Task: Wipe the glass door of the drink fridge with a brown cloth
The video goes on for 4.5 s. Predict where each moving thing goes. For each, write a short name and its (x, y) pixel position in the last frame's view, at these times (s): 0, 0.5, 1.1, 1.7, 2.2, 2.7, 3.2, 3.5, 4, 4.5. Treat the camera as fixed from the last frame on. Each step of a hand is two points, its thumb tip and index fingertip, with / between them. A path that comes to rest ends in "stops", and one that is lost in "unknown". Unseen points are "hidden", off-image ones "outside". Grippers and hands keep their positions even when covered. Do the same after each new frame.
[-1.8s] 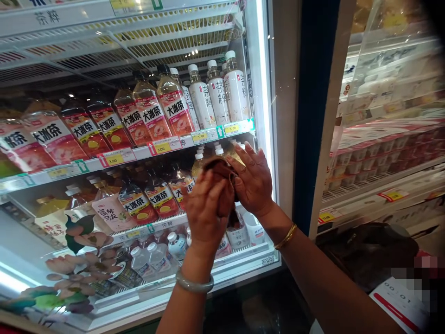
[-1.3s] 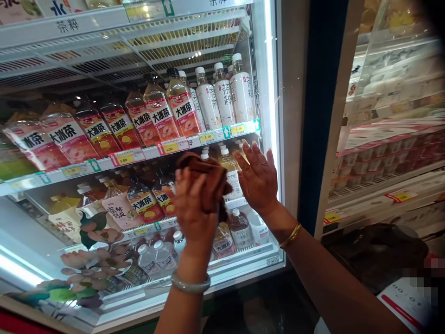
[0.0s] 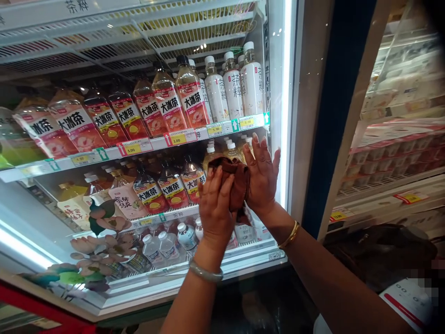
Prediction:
brown cloth: (232, 184) (232, 184) (214, 176) (200, 176) (187, 182) (205, 198) (210, 199) (173, 192) (186, 193) (167, 191)
left hand: (228, 193)/(228, 174) (228, 193)/(233, 174) (213, 189)/(212, 168) (212, 190)/(209, 170) (193, 193)/(179, 171) (209, 204)/(199, 182) (205, 202)/(201, 185) (184, 196)/(167, 180) (195, 198)/(183, 180) (179, 195)/(157, 176)
right hand: (243, 168)/(246, 144) (244, 169)/(243, 146) (243, 171)/(238, 149) (243, 172)/(239, 149) (218, 184)/(208, 163) (214, 184)/(208, 165) (215, 183)/(207, 164) (217, 184)/(208, 164) stops

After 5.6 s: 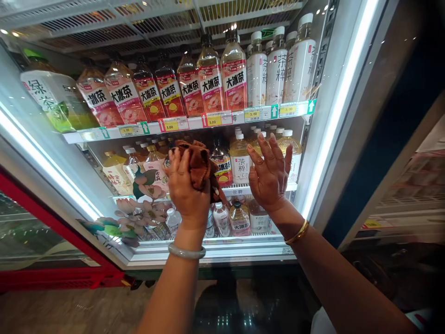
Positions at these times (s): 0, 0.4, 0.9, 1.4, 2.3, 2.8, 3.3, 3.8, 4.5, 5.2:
brown cloth: (197, 166) (199, 163) (203, 166) (208, 168) (221, 189) (214, 196) (241, 195) (254, 198) (255, 186) (274, 195)
left hand: (207, 173)/(190, 150) (212, 169)/(197, 147) (208, 173)/(196, 151) (211, 176)/(204, 153) (216, 194)/(213, 173) (214, 203)/(208, 183) (234, 199)/(231, 179) (247, 203)/(247, 185) (260, 196)/(256, 173) (271, 205)/(257, 176)
right hand: (254, 167)/(247, 146) (254, 166)/(247, 145) (236, 166)/(228, 146) (232, 168)/(226, 145) (230, 168)/(224, 149) (229, 174)/(221, 157) (246, 186)/(239, 168) (253, 191)/(249, 173) (264, 220)/(254, 202) (275, 201)/(270, 196)

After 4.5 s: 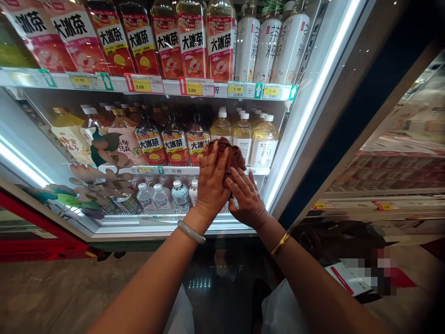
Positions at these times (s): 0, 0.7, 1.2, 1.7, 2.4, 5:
brown cloth: (227, 163) (244, 175) (251, 176) (261, 174) hidden (225, 147)
left hand: (231, 174)/(229, 150) (239, 182)/(229, 153) (237, 179)/(233, 156) (238, 180)/(233, 155) (237, 185)/(230, 159) (191, 178)/(181, 153)
right hand: (232, 197)/(224, 179) (244, 181)/(241, 175) (250, 178)/(249, 175) (260, 172)/(259, 172) unknown

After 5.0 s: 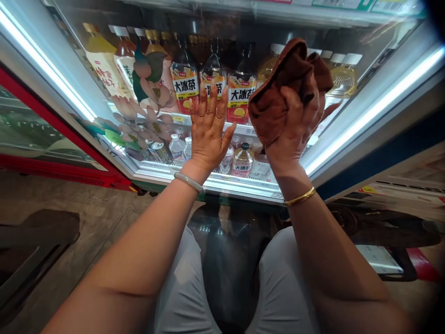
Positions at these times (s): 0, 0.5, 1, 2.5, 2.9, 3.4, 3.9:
brown cloth: (287, 91) (264, 92) (237, 112) (294, 128) (363, 45) outside hidden
left hand: (236, 128)/(227, 95) (208, 126)/(193, 90) (211, 128)/(197, 91) (250, 132)/(263, 99) (323, 25)/outside unknown
right hand: (263, 120)/(277, 95) (246, 117)/(254, 91) (233, 128)/(227, 112) (296, 134)/(298, 109) (368, 57)/(369, 9) outside unknown

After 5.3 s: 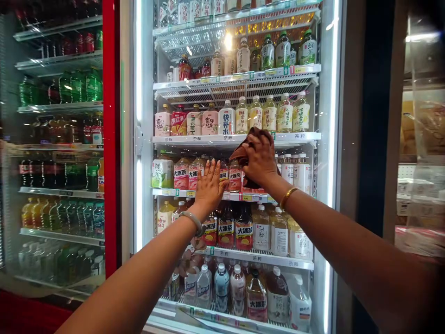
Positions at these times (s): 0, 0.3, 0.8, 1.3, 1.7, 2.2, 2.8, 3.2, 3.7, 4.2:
brown cloth: (254, 156) (255, 176) (236, 179) (227, 194) (241, 177) (253, 184) (268, 185) (292, 206) (307, 213) (311, 233)
left hand: (227, 181)/(218, 162) (217, 186)/(211, 166) (211, 187)/(205, 167) (209, 200)/(202, 182) (215, 207)/(207, 188) (227, 214)/(221, 193) (244, 216)/(235, 196) (252, 219)/(247, 197) (262, 220)/(262, 201) (275, 232)/(270, 210)
right hand: (242, 163)/(242, 146) (242, 185)/(238, 176) (225, 201)/(223, 188) (215, 209)/(216, 202) (226, 187)/(223, 176) (237, 193)/(233, 186) (250, 191)/(248, 181) (274, 210)/(268, 200) (290, 215)/(286, 205) (295, 234)/(293, 223)

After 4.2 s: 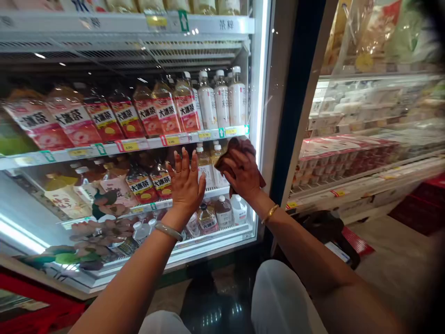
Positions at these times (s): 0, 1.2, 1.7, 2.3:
brown cloth: (238, 163) (232, 172) (227, 181) (223, 185)
left hand: (204, 173)/(195, 151) (209, 193)/(197, 177) (209, 196)/(203, 179) (224, 210)/(218, 192)
right hand: (224, 169)/(222, 159) (219, 182)/(222, 168) (215, 194)/(217, 179) (219, 201)/(213, 187)

